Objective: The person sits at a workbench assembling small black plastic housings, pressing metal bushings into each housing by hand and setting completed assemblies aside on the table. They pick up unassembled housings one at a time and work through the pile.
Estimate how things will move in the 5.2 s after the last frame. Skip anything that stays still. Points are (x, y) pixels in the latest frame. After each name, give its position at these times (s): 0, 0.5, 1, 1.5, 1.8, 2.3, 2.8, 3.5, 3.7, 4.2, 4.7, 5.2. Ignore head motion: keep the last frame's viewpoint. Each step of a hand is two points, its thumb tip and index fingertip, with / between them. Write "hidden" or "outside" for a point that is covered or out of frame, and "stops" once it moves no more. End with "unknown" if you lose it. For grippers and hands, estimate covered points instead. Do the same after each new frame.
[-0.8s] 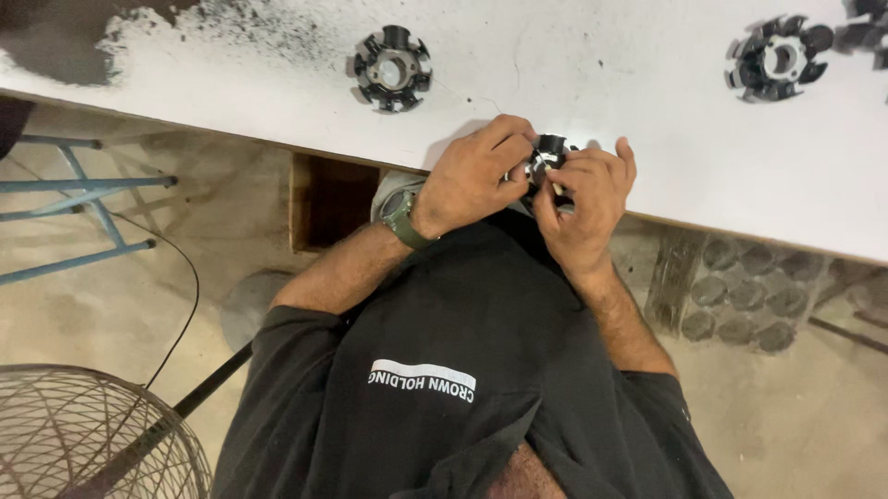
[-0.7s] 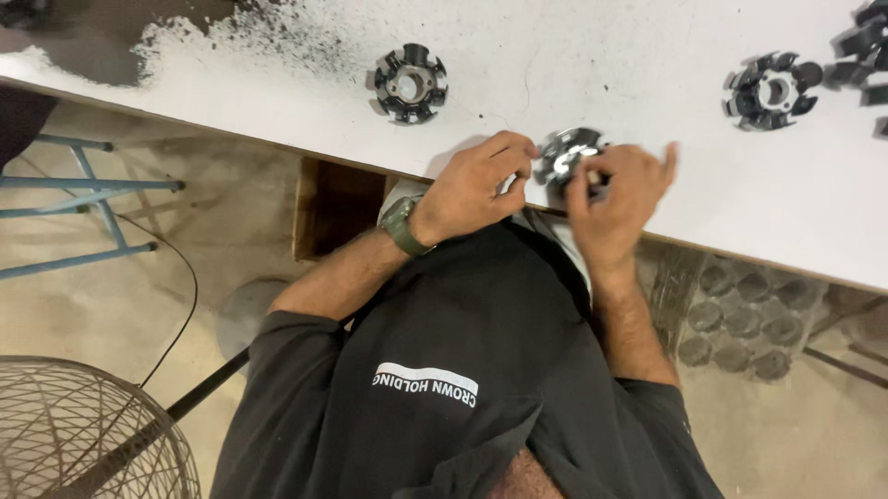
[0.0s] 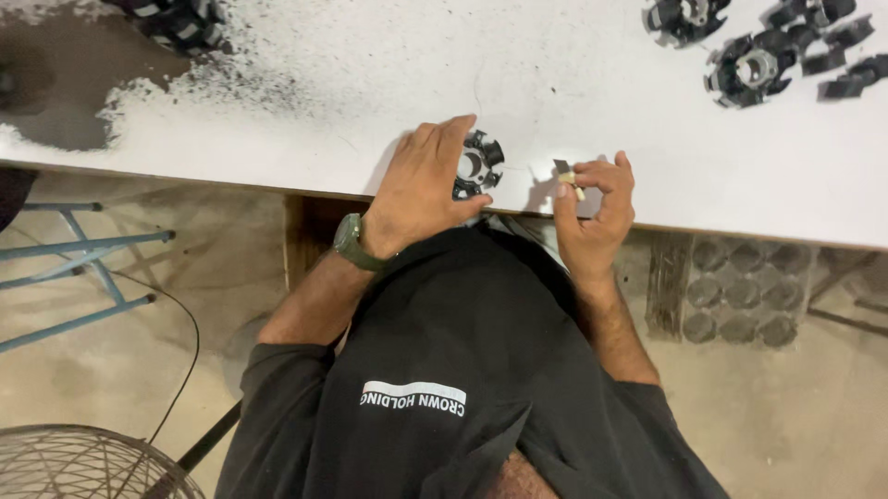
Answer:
black ring housing with metal centre: (469, 165) (486, 182) (475, 189) (472, 184) (469, 184) (471, 184) (473, 182) (473, 185) (473, 183) (476, 184) stops
small blade with taped handle: (568, 177) (527, 191) (506, 185) (510, 189) (507, 196) (501, 196) (503, 196) (509, 183) (511, 183) (514, 182) (514, 187) (502, 194)
left hand: (481, 200)/(463, 116) (489, 180)/(481, 174) (474, 211)/(479, 183) (471, 185)/(465, 171) (468, 182)/(465, 170) (476, 184)/(470, 179) (472, 185)/(465, 186) (472, 184)/(460, 168) (473, 176)/(465, 159) (458, 164)/(463, 156) (467, 172)/(471, 157) (459, 178)/(461, 169)
right hand: (564, 186)/(578, 182) (518, 187)/(522, 179) (498, 180)/(504, 172) (501, 188)/(508, 179) (497, 193)/(500, 183) (493, 192)/(495, 185) (496, 194)/(499, 186) (501, 179)/(507, 173) (500, 176)/(506, 172) (502, 179)/(508, 171) (503, 184)/(510, 178) (492, 190)/(499, 182)

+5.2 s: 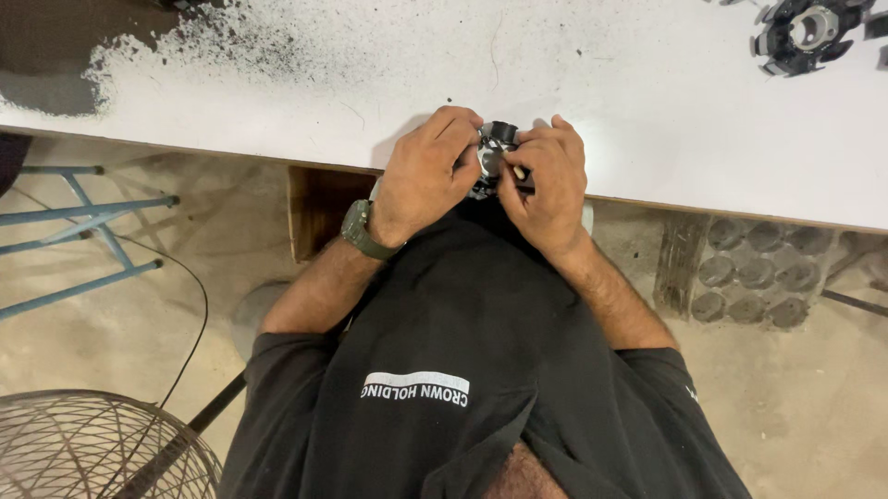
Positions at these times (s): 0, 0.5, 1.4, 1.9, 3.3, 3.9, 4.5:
black ring housing with metal centre: (494, 159) (494, 159) (499, 162) (500, 161) (739, 84) stops
black ring housing with metal centre: outside outside outside hidden outside (323, 14) (537, 138)
small blade with taped handle: (515, 168) (518, 165) (512, 173) (511, 171) (642, 128) (645, 139) (608, 143)
left hand: (470, 150)/(472, 140) (479, 160)/(479, 147) (478, 148)/(480, 136) (470, 157)/(471, 145) outside (387, 57)/outside (535, 167)/(559, 123)
right hand: (505, 162)/(512, 155) (514, 166)/(522, 161) (507, 172)/(516, 171) (504, 168)/(511, 163) (635, 135)/(658, 130) (641, 150)/(662, 146) (606, 150)/(626, 144)

